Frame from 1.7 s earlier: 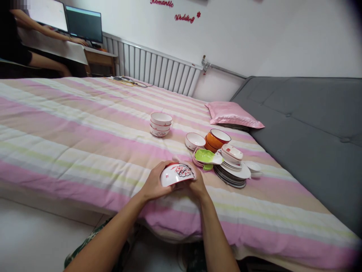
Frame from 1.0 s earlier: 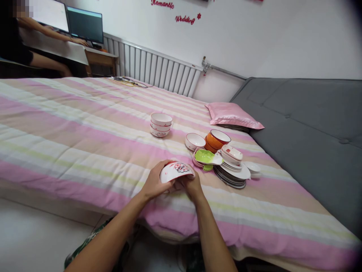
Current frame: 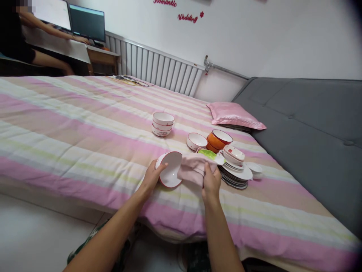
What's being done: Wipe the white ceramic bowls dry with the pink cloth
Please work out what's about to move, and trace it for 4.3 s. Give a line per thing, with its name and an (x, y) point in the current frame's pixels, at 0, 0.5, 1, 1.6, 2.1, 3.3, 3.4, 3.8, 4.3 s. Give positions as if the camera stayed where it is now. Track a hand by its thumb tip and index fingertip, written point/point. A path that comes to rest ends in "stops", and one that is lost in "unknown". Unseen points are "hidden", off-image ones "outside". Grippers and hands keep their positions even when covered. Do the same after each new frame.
white ceramic bowl with red pattern: (170, 169) (170, 168) (171, 168) (172, 166) (175, 164) stops
pink cloth: (193, 169) (184, 161) (167, 178) (173, 172) (179, 169) (178, 174) (178, 175) (184, 169) (185, 168)
left hand: (167, 162)/(166, 160) (167, 161)/(166, 158) (167, 161)/(166, 163) (166, 160)/(167, 162) (166, 160)/(168, 161) (171, 167)/(173, 164) (170, 167)/(174, 164) (171, 166)/(174, 163) (175, 178)/(174, 169)
right hand: (207, 162)/(207, 158) (182, 167)/(182, 156) (161, 184)/(157, 170) (167, 186)/(161, 176) (171, 180)/(167, 174) (168, 182)/(168, 172) (169, 184)/(169, 175) (174, 184)/(172, 176) (175, 180)/(174, 175)

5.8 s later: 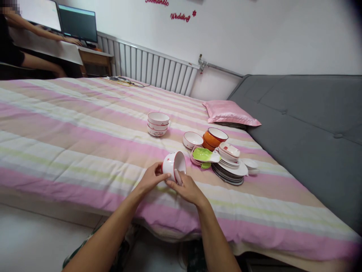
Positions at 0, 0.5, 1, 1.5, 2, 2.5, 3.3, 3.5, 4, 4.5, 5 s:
pink cloth: (178, 175) (179, 176) (179, 176) (182, 170) (184, 167) (184, 166) (172, 175) (178, 178) (180, 171) stops
left hand: (171, 174)/(170, 164) (171, 173)/(170, 164) (171, 174)/(169, 164) (170, 173)/(169, 164) (171, 171)/(170, 164) (173, 178)/(169, 171) (170, 169)/(170, 168) (169, 167)/(168, 169) (169, 166)/(169, 167) (172, 170)/(169, 165) (172, 169)/(169, 165)
right hand: (168, 182)/(169, 181) (167, 182)/(169, 176) (173, 185)/(175, 187) (172, 191)/(168, 180) (173, 184)/(168, 173) (171, 179)/(171, 174) (163, 187)/(164, 177) (165, 196)/(161, 178) (173, 191)/(163, 177) (170, 196)/(165, 184) (177, 189)/(168, 179)

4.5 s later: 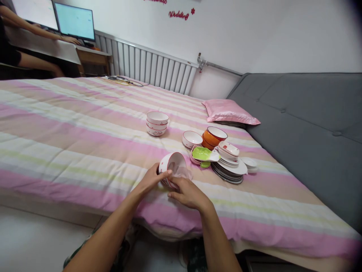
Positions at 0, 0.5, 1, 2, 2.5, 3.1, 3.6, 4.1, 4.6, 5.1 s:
pink cloth: (180, 172) (181, 169) (182, 166) (178, 169) (182, 168) (183, 166) (180, 163) (174, 165) (171, 171) (177, 168)
right hand: (170, 195)/(165, 183) (176, 188)/(167, 178) (174, 182)/(168, 176) (170, 181)/(165, 184) (173, 176)/(169, 176) (173, 174)/(170, 171) (171, 173)/(165, 168) (171, 175)/(165, 176) (171, 175)/(169, 181) (172, 177)/(169, 176)

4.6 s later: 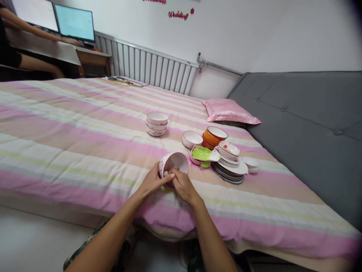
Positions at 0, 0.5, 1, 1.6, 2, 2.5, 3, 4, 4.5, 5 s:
pink cloth: (171, 171) (177, 168) (182, 165) (180, 162) (174, 163) (172, 167) (181, 168) (186, 162) (181, 166) (172, 180)
left hand: (174, 174)/(168, 162) (169, 167)/(167, 162) stops
right hand: (171, 175)/(169, 181) (172, 177)/(169, 176) (172, 177)/(171, 167) (168, 171)/(166, 166) (169, 171)/(167, 172) (168, 173)/(166, 177) (170, 177)/(168, 179) (173, 175)/(173, 163) (171, 176)/(170, 169) (163, 189)/(162, 171)

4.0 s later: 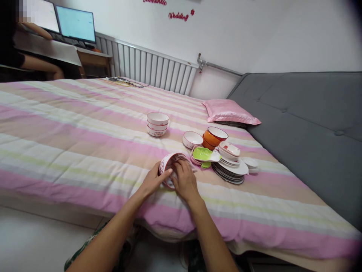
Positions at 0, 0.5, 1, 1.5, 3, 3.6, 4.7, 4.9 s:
pink cloth: (186, 162) (181, 166) (173, 181) (174, 178) (188, 180) (183, 180) (180, 182) (180, 182)
left hand: (171, 170)/(168, 161) (171, 168)/(168, 162) (171, 169)/(169, 163) (171, 168)/(169, 163) (162, 166)/(168, 159) (171, 174)/(169, 159) stops
right hand: (173, 175)/(174, 163) (171, 176)/(170, 169) (163, 189)/(162, 171) (164, 189)/(164, 181) (175, 179)/(172, 174) (170, 182)/(167, 170) (168, 185)/(166, 175) (168, 184)/(167, 175)

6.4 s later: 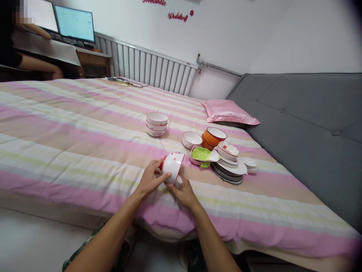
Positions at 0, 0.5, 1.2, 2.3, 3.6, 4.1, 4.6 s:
white ceramic bowl with red pattern: (173, 167) (173, 167) (172, 167) (171, 166) (176, 167) (182, 170) (181, 167)
pink cloth: (179, 182) (179, 182) (178, 182) (183, 181) (178, 186) (193, 184) (188, 183)
left hand: (170, 172)/(168, 160) (170, 172)/(168, 160) (170, 172)/(168, 159) (170, 171)/(167, 160) (172, 179)/(171, 162) (176, 184)/(176, 163) (178, 181)/(175, 163)
right hand: (167, 184)/(165, 177) (167, 184)/(165, 178) (167, 185)/(165, 177) (183, 173)/(177, 175) (177, 174)/(177, 169) (194, 166)/(189, 172) (191, 167)/(186, 172)

